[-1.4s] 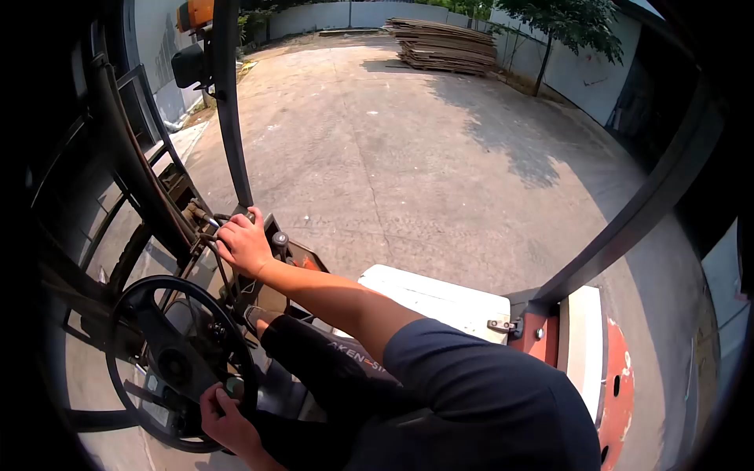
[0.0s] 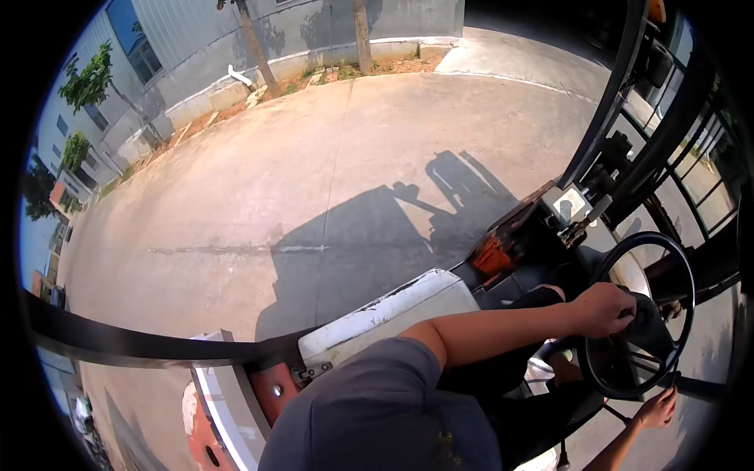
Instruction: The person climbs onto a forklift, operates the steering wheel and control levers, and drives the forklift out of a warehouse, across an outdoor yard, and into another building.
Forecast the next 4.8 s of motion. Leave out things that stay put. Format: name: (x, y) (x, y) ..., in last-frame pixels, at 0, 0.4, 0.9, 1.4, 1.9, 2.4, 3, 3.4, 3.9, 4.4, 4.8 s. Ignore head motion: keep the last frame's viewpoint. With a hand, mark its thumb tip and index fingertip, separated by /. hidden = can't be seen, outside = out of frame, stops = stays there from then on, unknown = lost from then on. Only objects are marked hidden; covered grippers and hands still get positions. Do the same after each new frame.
black steering wheel: (637, 316) (646, 330) (697, 316) (703, 337) (713, 346) (700, 368) (716, 327) (710, 334) (699, 333) (695, 341) (694, 373)
orange and white forklift: (518, 318) (533, 341) (674, 360) (673, 388) (674, 400) (664, 415) (661, 412) (658, 414) (648, 420) (645, 423) (654, 433)
left hand: (625, 318)/(624, 313) (637, 316)/(636, 311) (706, 264)/(705, 264) unknown
right hand: (671, 385)/(675, 384) (672, 388)/(679, 386) (707, 360)/(709, 359) (710, 379)/(712, 380) (713, 381)/(714, 382) unknown

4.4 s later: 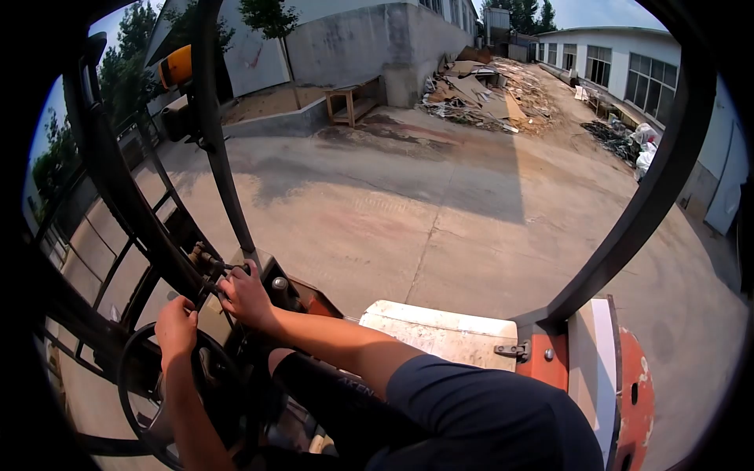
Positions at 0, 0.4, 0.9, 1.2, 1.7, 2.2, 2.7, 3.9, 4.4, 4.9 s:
black steering wheel: (183, 398) (203, 405) outside outside (171, 392) (178, 371) (178, 403) hidden hidden hidden
orange and white forklift: (312, 383) (311, 387) outside outside (269, 400) (286, 385) (311, 393) hidden hidden hidden
left hand: (190, 304)/(188, 303) (268, 401)/(264, 401) outside outside (216, 403)/(219, 403) (144, 394)/(149, 327) (227, 421)/(221, 411) unknown
right hand: (222, 293)/(223, 283) (241, 290)/(245, 281) (205, 354)/(208, 347) (202, 372)/(204, 365) (209, 288)/(214, 282) (208, 287)/(213, 279) (210, 304)/(216, 293) unknown

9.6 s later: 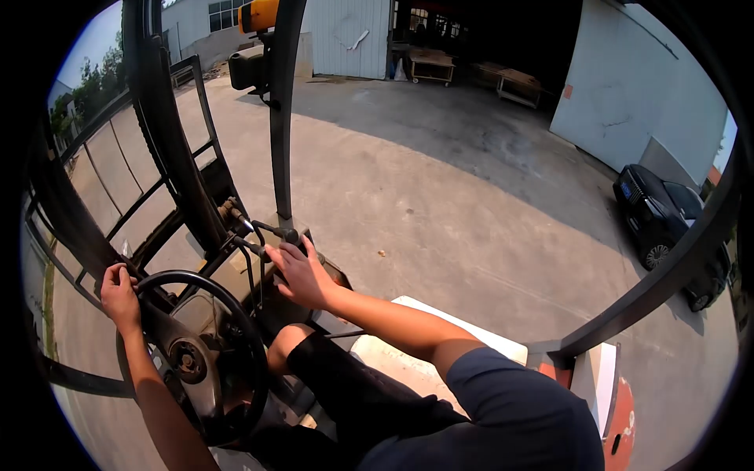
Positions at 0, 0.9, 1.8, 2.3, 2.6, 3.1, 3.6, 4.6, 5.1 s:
black steering wheel: (191, 358) (196, 418) (184, 405) (176, 411) (164, 431) (182, 418) (182, 415) (183, 413) (174, 430)
orange and white forklift: (295, 365) outside (246, 457) (243, 460) outside outside (240, 467) (240, 458) outside
gear lever with round black knob: (312, 217) (312, 217) (322, 287) (318, 288) (320, 295) hidden hidden hidden hidden
left hand: (118, 265)/(122, 265) (156, 320)/(160, 321) (100, 350)/(104, 347) (117, 414)/(121, 410) (146, 448)/(147, 444) (221, 350)/(220, 350) (89, 354)/(95, 354) (112, 310)/(116, 310) (235, 417)/(233, 414)
right hand: (276, 286)/(266, 251) (375, 330)/(376, 319) (309, 309)/(311, 287) (299, 292)/(300, 271) (295, 297)/(293, 280) (244, 287)/(249, 281) (249, 279)/(250, 276) (236, 297)/(242, 294) (239, 306)/(241, 301)

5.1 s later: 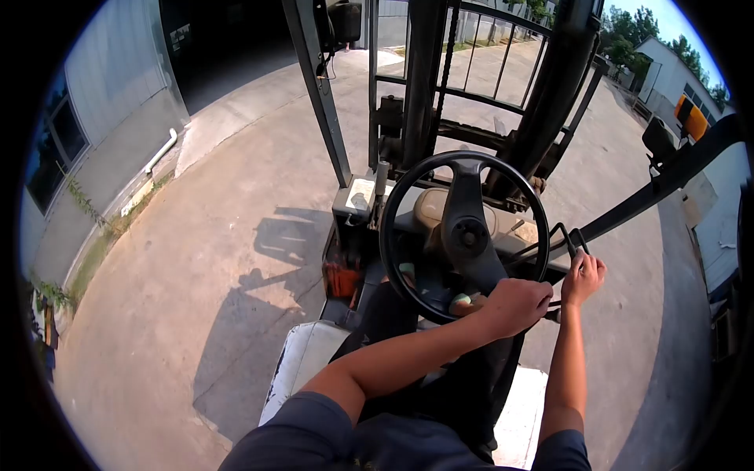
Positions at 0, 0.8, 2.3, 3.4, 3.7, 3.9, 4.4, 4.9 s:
black steering wheel: (467, 237) (529, 243) (514, 238) (522, 232) (533, 235) (534, 232) (543, 230) (549, 234)
orange and white forklift: (442, 300) (516, 312) (506, 301) (510, 298) (519, 301) (526, 297) (548, 295) (557, 297)
left hand: (547, 294)/(544, 291) (581, 300)/(581, 295) (501, 127)/(498, 127) (591, 281)/(592, 277) (539, 300)/(543, 294) (504, 260)/(507, 257) (500, 229)/(503, 227) (509, 229)/(512, 227)
right hand: (579, 251)/(578, 249) (610, 250)/(609, 247) (605, 245)/(604, 243) (607, 244)/(606, 241) (609, 248)/(609, 245) (611, 243)/(611, 241) (621, 243)/(620, 241) (625, 242)/(625, 243)

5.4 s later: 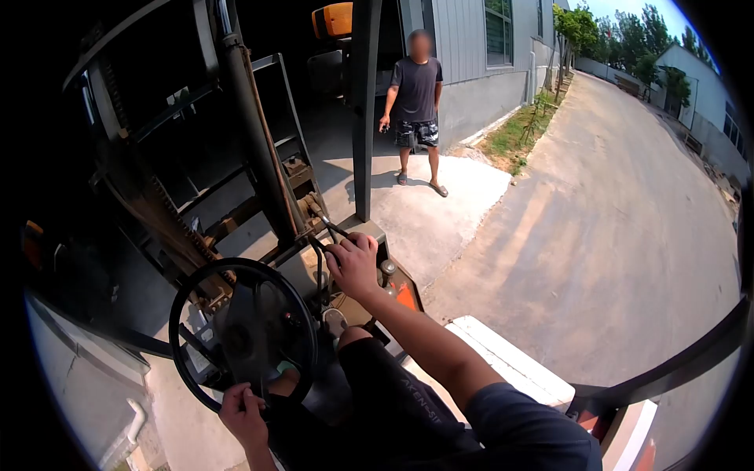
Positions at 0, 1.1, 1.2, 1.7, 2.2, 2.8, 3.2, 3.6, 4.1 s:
black steering wheel: (242, 341) (265, 321) (267, 321) (267, 320) (267, 318) (265, 322) (271, 354) (257, 352) (261, 358)
orange and white forklift: (318, 365) (330, 342) (331, 343) (332, 343) (341, 345) (352, 353) (333, 389) (295, 386) (297, 392)
left hand: (243, 386)/(244, 383) (280, 353)/(280, 348) (281, 353)/(282, 348) (282, 351)/(283, 346) (278, 348)/(279, 343) (279, 358)/(270, 353) (283, 394)/(283, 389) (279, 382)/(277, 378) (239, 382)/(239, 378)
right hand: (326, 252)/(329, 246) (330, 253)/(333, 248) (330, 253)/(334, 248) (331, 252)/(334, 249) (331, 251)/(334, 246) (325, 254)/(329, 249) (334, 282)/(339, 278) (332, 270)/(332, 264) (339, 273)/(338, 267)

